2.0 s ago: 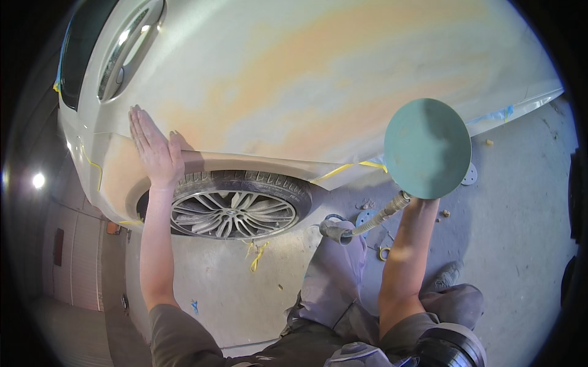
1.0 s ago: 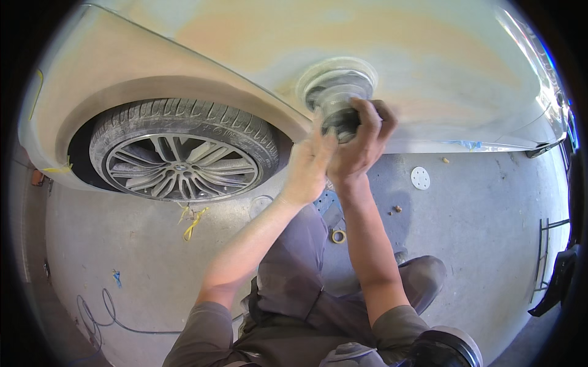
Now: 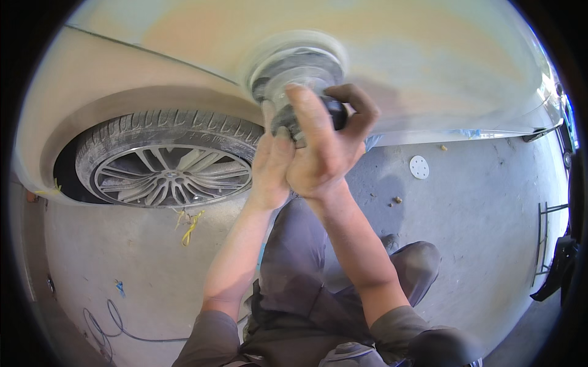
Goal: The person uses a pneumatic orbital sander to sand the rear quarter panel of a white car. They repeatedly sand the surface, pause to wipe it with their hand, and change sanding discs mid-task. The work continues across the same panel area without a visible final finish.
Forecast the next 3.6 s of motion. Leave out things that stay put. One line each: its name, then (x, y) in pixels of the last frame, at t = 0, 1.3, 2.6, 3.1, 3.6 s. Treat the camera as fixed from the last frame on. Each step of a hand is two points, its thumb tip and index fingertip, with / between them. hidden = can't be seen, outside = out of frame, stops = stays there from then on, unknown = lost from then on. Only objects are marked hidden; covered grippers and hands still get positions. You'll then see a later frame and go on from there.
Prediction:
pneumatic orbital sander: (299, 87) (257, 89) (327, 119) (311, 99) (272, 95)
left hand: (296, 130)/(316, 109) (224, 154)/(195, 125) (320, 154)/(317, 138) (293, 143)/(297, 124) (245, 145)/(243, 123)
right hand: (296, 116)/(309, 87) (236, 140)/(233, 106) (308, 139)/(332, 118) (291, 128)/(307, 102) (256, 138)/(264, 110)

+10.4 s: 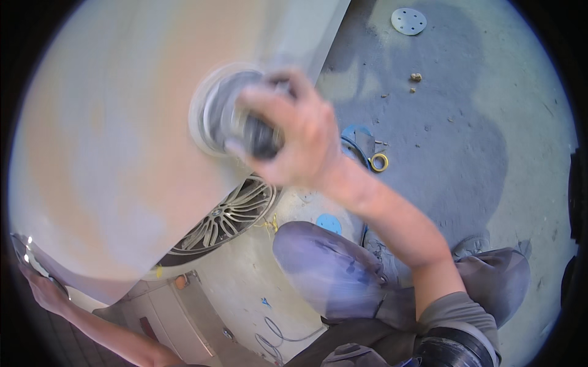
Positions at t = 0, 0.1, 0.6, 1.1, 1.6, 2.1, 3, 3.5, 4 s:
pneumatic orbital sander: (239, 117) (254, 48) (219, 102) (145, 172) (127, 172) (105, 145) (86, 125) (109, 42) (160, 238)
right hand: (237, 142)/(239, 103) (254, 72)/(267, 25) (228, 124)/(213, 100) (168, 191)/(133, 183) (137, 187)/(120, 183) (121, 156)/(109, 151) (103, 88)/(67, 79) unknown

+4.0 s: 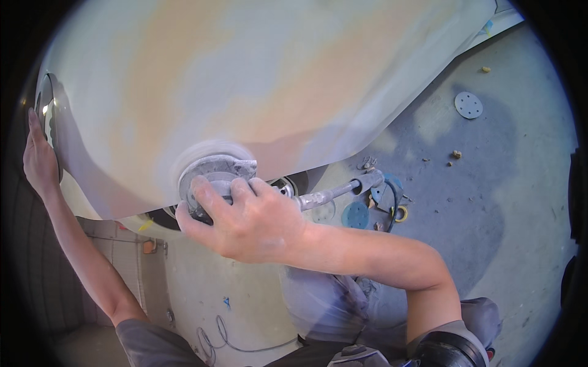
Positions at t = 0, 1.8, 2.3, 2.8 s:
pneumatic orbital sander: (215, 182) (231, 90) (239, 62) (232, 155)
right hand: (213, 209)/(188, 194) (227, 116)/(219, 108) (263, 51)/(247, 13) (235, 182)/(215, 172)

